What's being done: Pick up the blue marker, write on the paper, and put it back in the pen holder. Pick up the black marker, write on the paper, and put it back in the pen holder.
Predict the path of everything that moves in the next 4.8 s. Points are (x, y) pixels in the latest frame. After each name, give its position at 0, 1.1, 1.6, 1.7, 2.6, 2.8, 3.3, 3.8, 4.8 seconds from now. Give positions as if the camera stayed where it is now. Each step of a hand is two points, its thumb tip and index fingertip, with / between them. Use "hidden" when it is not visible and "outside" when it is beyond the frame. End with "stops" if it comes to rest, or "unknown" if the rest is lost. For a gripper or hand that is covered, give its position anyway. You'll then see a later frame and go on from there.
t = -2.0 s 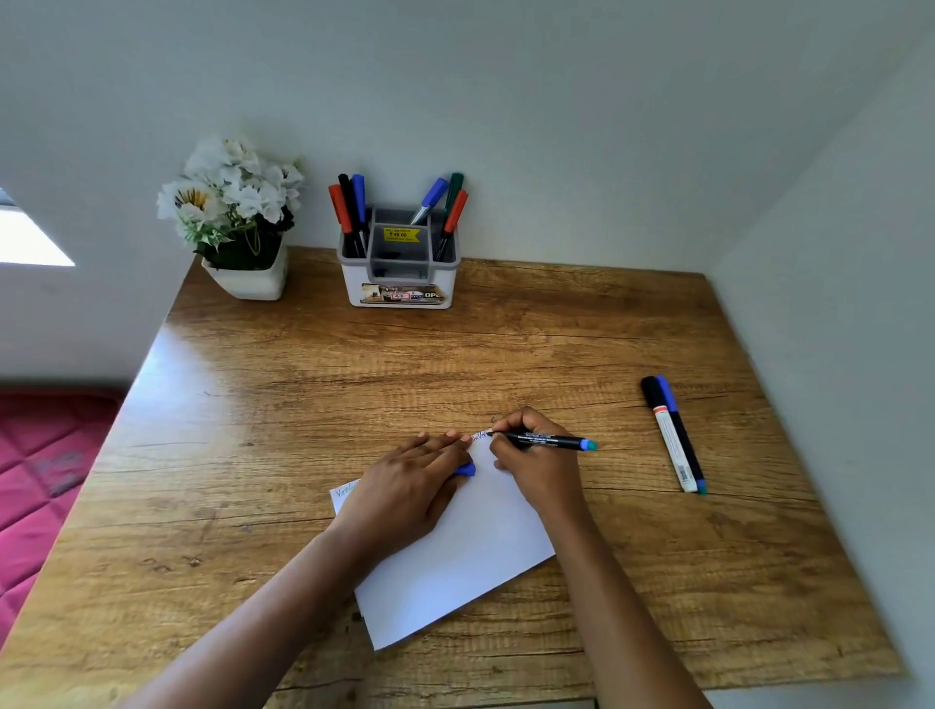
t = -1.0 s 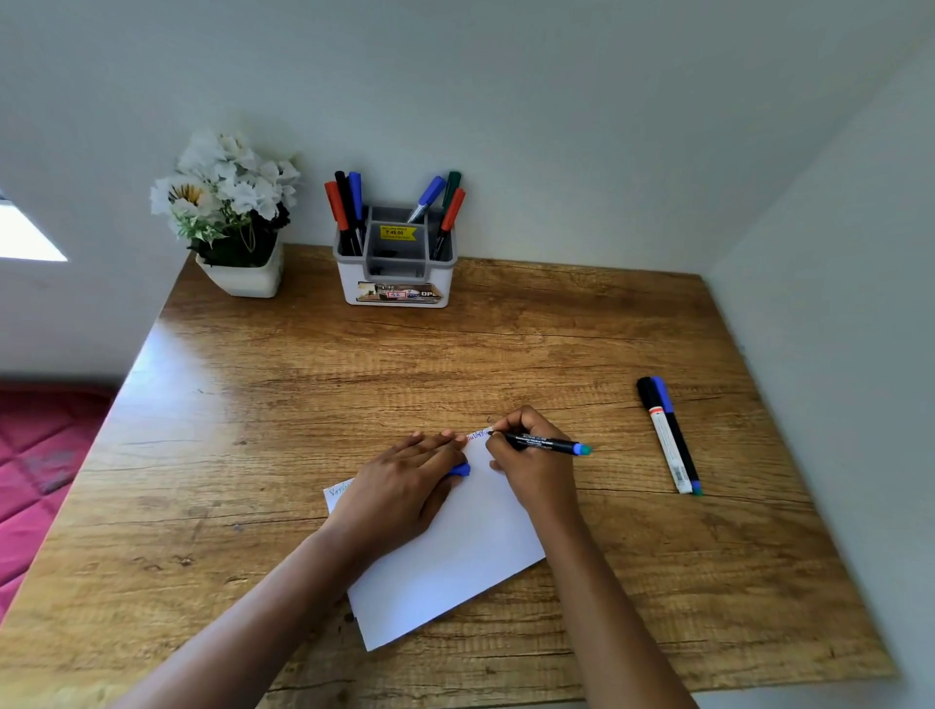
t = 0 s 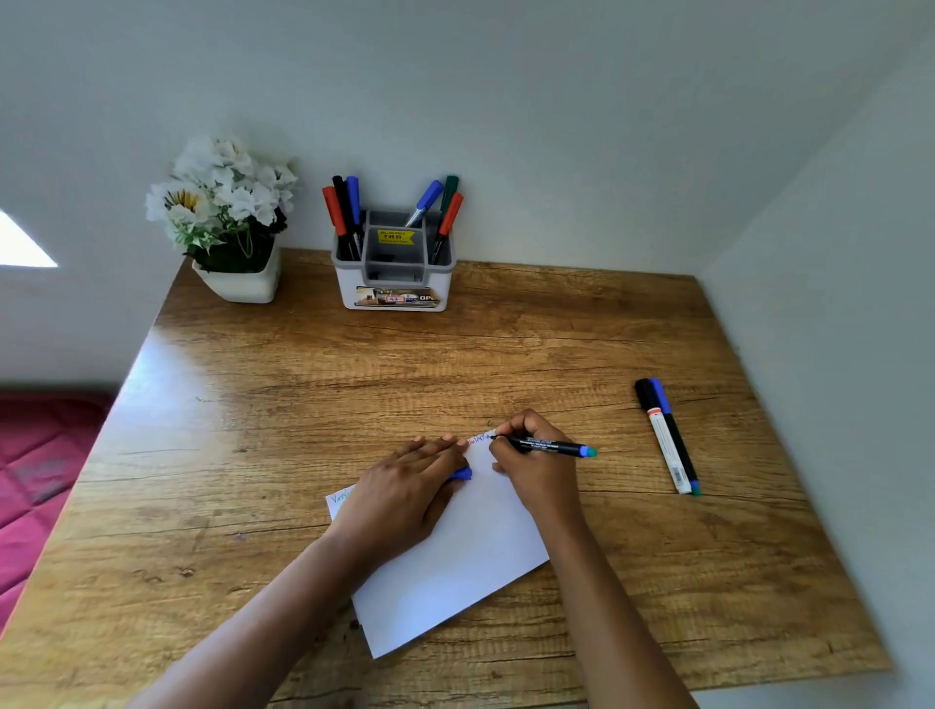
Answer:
blue marker with black barrel: (545, 446) (533, 414) (503, 405) (500, 434) (445, 226) stops
black marker with white barrel: (662, 434) (662, 434) (662, 434) (662, 434) (662, 434) (662, 434) (660, 428) (520, 422) (458, 414)
left hand: (455, 480)/(462, 458) (446, 381)/(471, 377) (436, 375)/(459, 356) (440, 384)/(463, 364) (439, 443)/(419, 377) (437, 445)/(418, 378) (441, 450)/(419, 379) (471, 390)/(482, 384) (419, 357)/(448, 361)
right hand: (497, 443)/(498, 442) (496, 407)/(507, 406) (503, 404)/(482, 373) (504, 412)/(481, 392) (438, 236)/(459, 229) (479, 274)/(489, 268) (662, 414)/(681, 408) (507, 405)/(516, 413) (443, 395)/(456, 405)

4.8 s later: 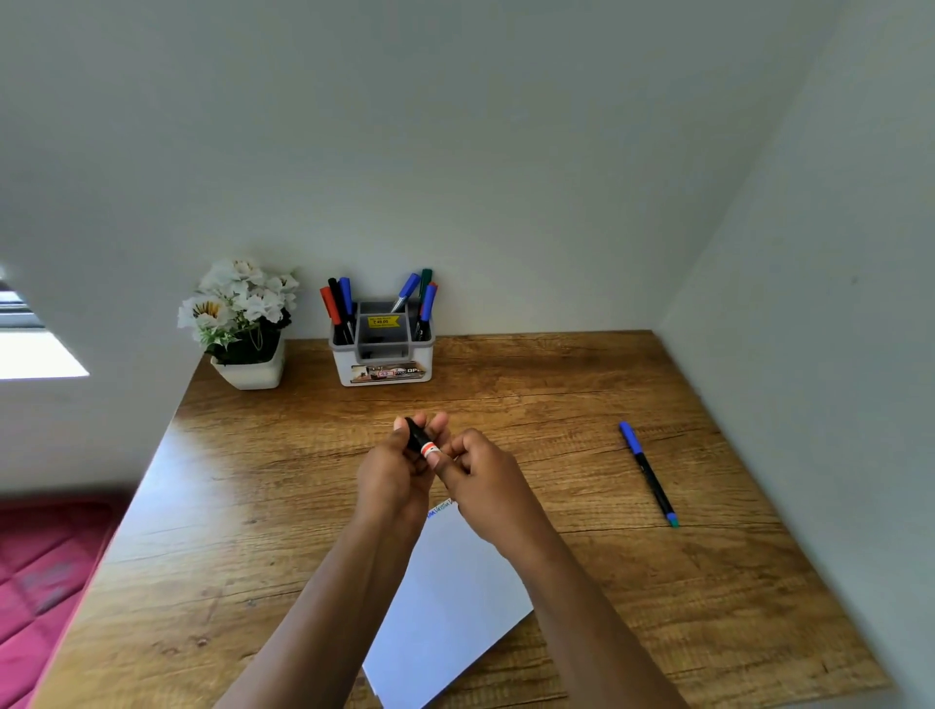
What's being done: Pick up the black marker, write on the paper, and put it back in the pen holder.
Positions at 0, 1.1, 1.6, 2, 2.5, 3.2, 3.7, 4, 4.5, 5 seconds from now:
black marker with white barrel: (441, 463) (562, 455) (521, 477) (521, 477) (522, 478) (526, 476) (527, 474) (529, 475) (533, 473) (562, 454)
left hand: (406, 419)/(430, 419) (476, 534)/(475, 521) (471, 523)/(471, 515) (469, 522)/(473, 518) (470, 522)/(471, 516) (471, 520)/(472, 516) (471, 522)/(471, 517) (470, 529)/(471, 517) (467, 529)/(472, 511) (444, 469)/(455, 468)
right hand: (426, 448)/(439, 457) (537, 454)/(527, 441) (489, 487)/(500, 485) (487, 488)/(495, 487) (488, 487)/(497, 486) (493, 483)/(504, 485) (495, 480)/(504, 482) (497, 479)/(505, 482) (499, 476)/(507, 479) (520, 449)/(533, 446)

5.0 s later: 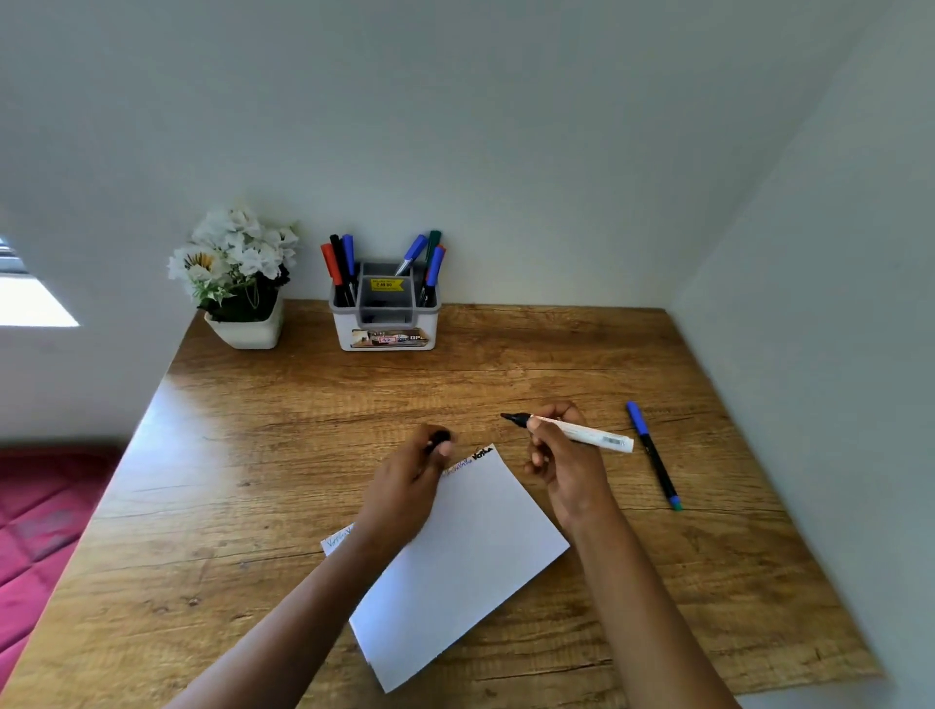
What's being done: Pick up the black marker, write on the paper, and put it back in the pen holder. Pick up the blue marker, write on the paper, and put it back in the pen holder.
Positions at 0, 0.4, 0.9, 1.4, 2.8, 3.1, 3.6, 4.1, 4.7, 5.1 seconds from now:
black marker with white barrel: (571, 431) (532, 409) (511, 399) (542, 304) (421, 276) stops
blue marker with black barrel: (653, 455) (653, 455) (653, 455) (653, 455) (653, 455) (638, 441) (468, 428) (440, 431) (596, 445) (550, 464)
left hand: (445, 440)/(456, 439) (421, 401)/(452, 398) (439, 394)/(466, 380) (439, 461)/(429, 418) (434, 489)/(412, 421) (440, 491)/(410, 421) (433, 386)/(453, 379) (330, 356)/(352, 353) (460, 502)/(471, 487) (461, 511)/(476, 487)
right hand: (525, 423)/(539, 421) (491, 407)/(493, 400) (474, 393)/(480, 390) (519, 304)/(507, 311) (566, 395)/(575, 379) (636, 443)/(656, 440) (454, 432)/(468, 426) (431, 420)/(439, 427) (547, 417)/(544, 420) (507, 470)/(508, 467)

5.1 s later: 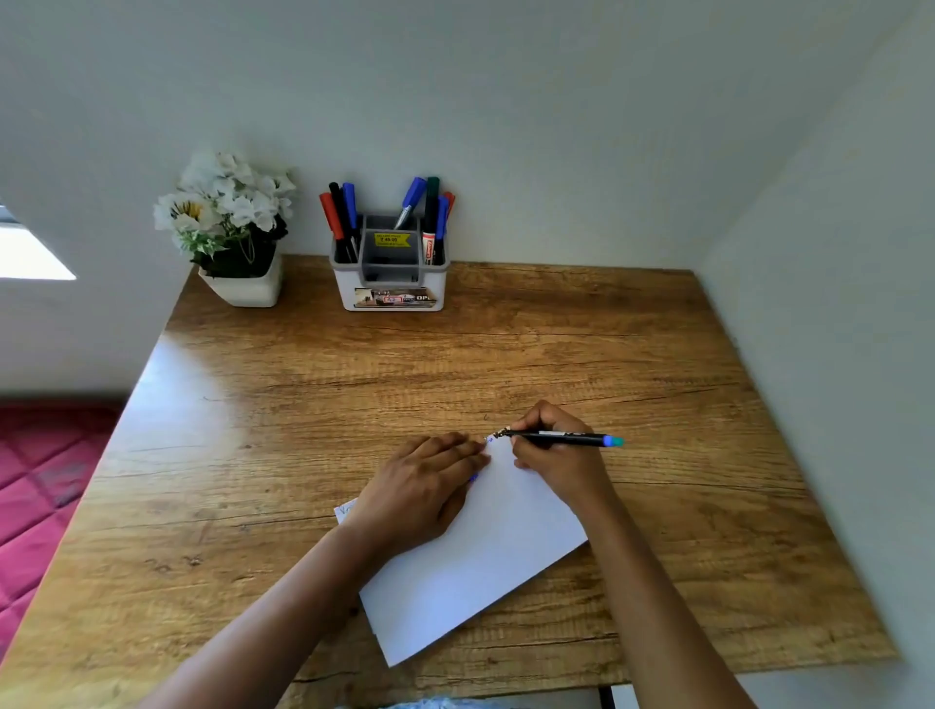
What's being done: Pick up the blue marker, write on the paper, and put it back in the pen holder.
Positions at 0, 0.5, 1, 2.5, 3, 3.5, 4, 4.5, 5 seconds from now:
blue marker with black barrel: (561, 437) (556, 430) (559, 430) (564, 433) (567, 428) (595, 411) (546, 408) (512, 420) (494, 474)
left hand: (466, 482)/(482, 457) (466, 479)/(481, 456) (466, 479)/(482, 456) (467, 478)/(481, 458) (467, 479)/(480, 457) (464, 475)/(483, 459) (414, 387)/(425, 373) (436, 388)/(451, 375) (434, 394)/(461, 368)
right hand: (515, 441)/(517, 438) (508, 444)/(508, 440) (511, 442)/(513, 437) (518, 439)/(518, 437) (522, 434)/(523, 434) (537, 411)/(539, 407) (506, 392)/(483, 389) (469, 395)/(484, 409) (490, 427)/(487, 424)

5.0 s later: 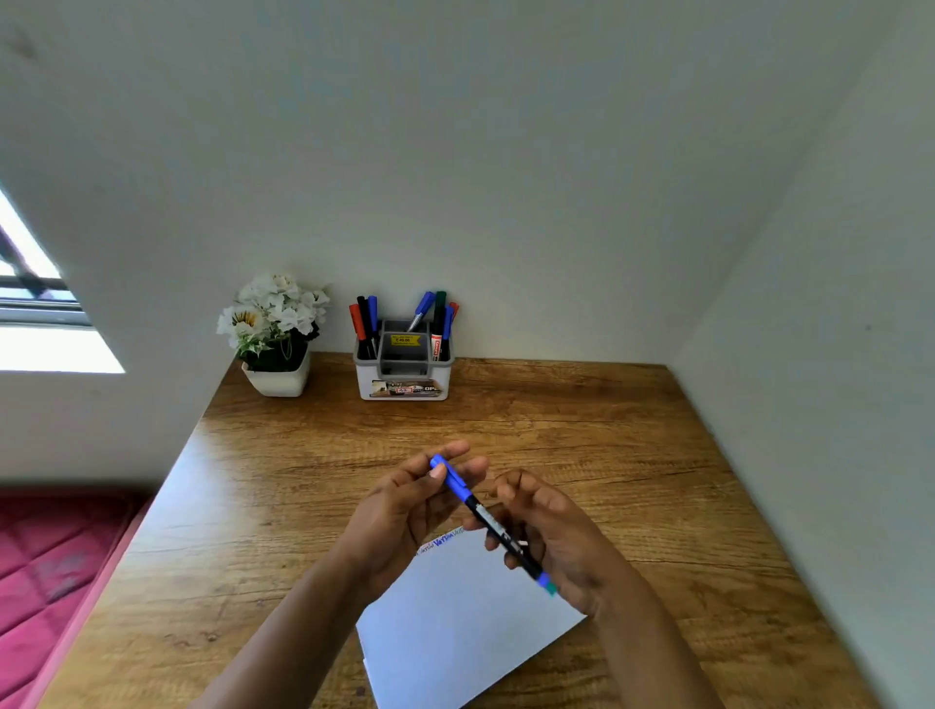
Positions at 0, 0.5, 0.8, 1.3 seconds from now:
blue marker with black barrel: (494, 523) (487, 369) (468, 314) (448, 337)
white sheet of paper: (465, 617) (465, 606) (471, 588) (471, 588)
left hand: (443, 468)/(465, 447) (416, 550)/(409, 478) (421, 529)/(409, 462) (422, 527)/(408, 461)
right hand: (491, 496)/(488, 494) (484, 370)/(520, 308) (469, 311)/(492, 267) (431, 351)/(459, 307)

